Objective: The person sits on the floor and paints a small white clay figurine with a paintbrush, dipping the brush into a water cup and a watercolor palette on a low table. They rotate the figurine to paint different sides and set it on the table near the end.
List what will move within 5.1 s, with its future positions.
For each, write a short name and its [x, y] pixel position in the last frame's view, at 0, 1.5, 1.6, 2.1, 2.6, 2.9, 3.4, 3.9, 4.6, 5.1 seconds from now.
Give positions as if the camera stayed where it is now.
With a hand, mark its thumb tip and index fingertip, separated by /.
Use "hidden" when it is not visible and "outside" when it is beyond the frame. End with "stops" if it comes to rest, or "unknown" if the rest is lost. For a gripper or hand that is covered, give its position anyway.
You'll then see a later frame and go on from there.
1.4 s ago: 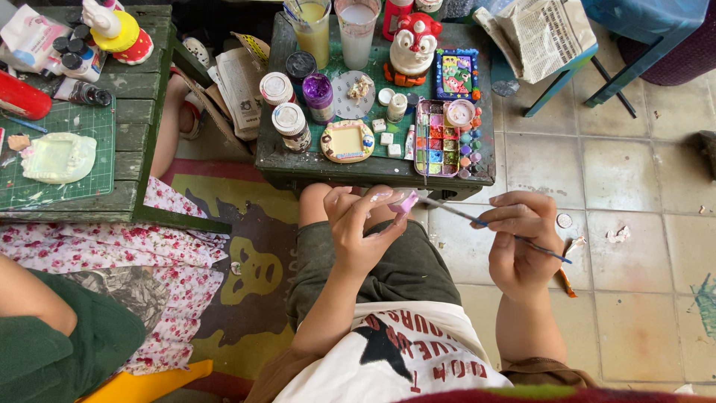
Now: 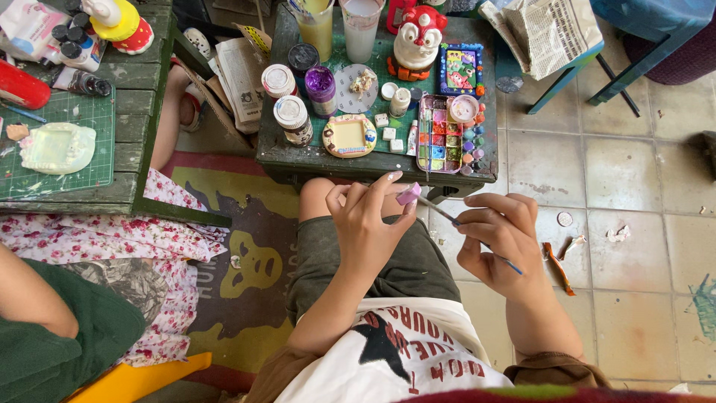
small pink-purple clay figurine: [408, 195] [409, 196] [408, 196] [408, 197] [408, 196] [405, 197] [405, 196] [387, 195] [395, 200] [387, 204]
thin blue-handled paintbrush: [470, 233] [466, 240] [454, 240] [468, 234] [458, 236] [465, 232] [498, 211] [386, 98] [386, 97] [505, 135]
left hand: [409, 200]/[394, 173] [410, 201]/[395, 170] [410, 203]/[396, 172] [409, 202]/[395, 173] [409, 205]/[396, 174] [407, 203]/[394, 175] [408, 201]/[390, 176] [396, 192]/[381, 176] [404, 200]/[389, 184] [395, 203]/[381, 188]
right hand: [467, 226]/[467, 227] [464, 234]/[460, 234] [456, 236]/[453, 234] [469, 232]/[468, 230] [456, 234]/[456, 232] [465, 228]/[463, 228] [507, 208]/[512, 210] [394, 104]/[392, 98] [393, 99]/[392, 95] [515, 142]/[515, 140]

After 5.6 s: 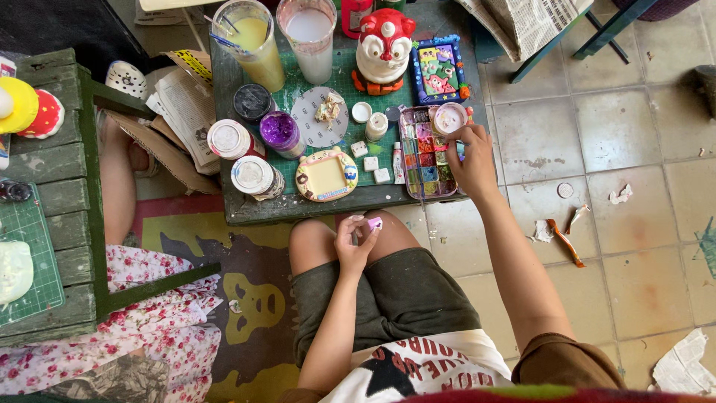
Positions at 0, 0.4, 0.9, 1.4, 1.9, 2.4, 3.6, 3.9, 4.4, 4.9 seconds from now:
small pink-purple clay figurine: [374, 223] [375, 223] [375, 223] [374, 222] [374, 222] [370, 191] [356, 187] [356, 188] [371, 164] [375, 167]
thin blue-handled paintbrush: [459, 143] [457, 141] [459, 140] [459, 138] [457, 136] [455, 138] [444, 154] hidden hidden hidden
left hand: [381, 221]/[363, 208] [381, 223]/[364, 208] [382, 222]/[364, 207] [381, 220]/[364, 206] [381, 220]/[363, 205] [372, 194]/[354, 178] [360, 190]/[358, 165] [359, 193]/[358, 162] [377, 158]/[360, 142] [379, 160]/[363, 143]
right hand: [451, 140]/[452, 136] [449, 137]/[451, 136] [447, 135]/[449, 132] [448, 135]/[447, 134] [446, 131]/[446, 129] [444, 135]/[445, 132] [434, 148]/[433, 138] [436, 151]/[442, 131] [384, 186]/[393, 167] [371, 183]/[389, 160]

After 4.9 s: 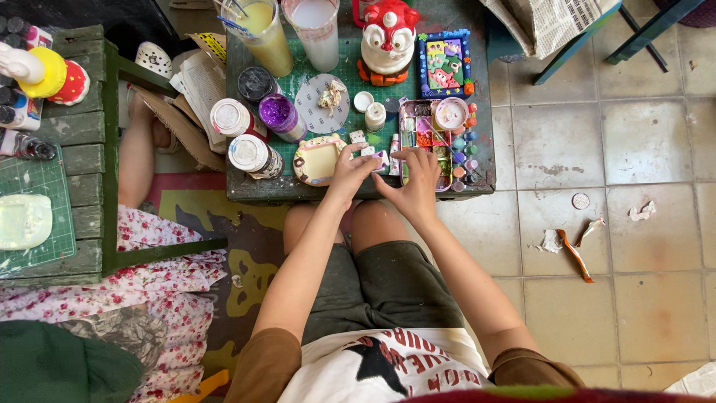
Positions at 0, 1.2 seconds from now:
small pink-purple clay figurine: [380, 160] [385, 145]
left hand: [385, 153]/[372, 135] [329, 180]/[319, 158]
right hand: [375, 175]/[394, 153] [394, 141]/[390, 125]

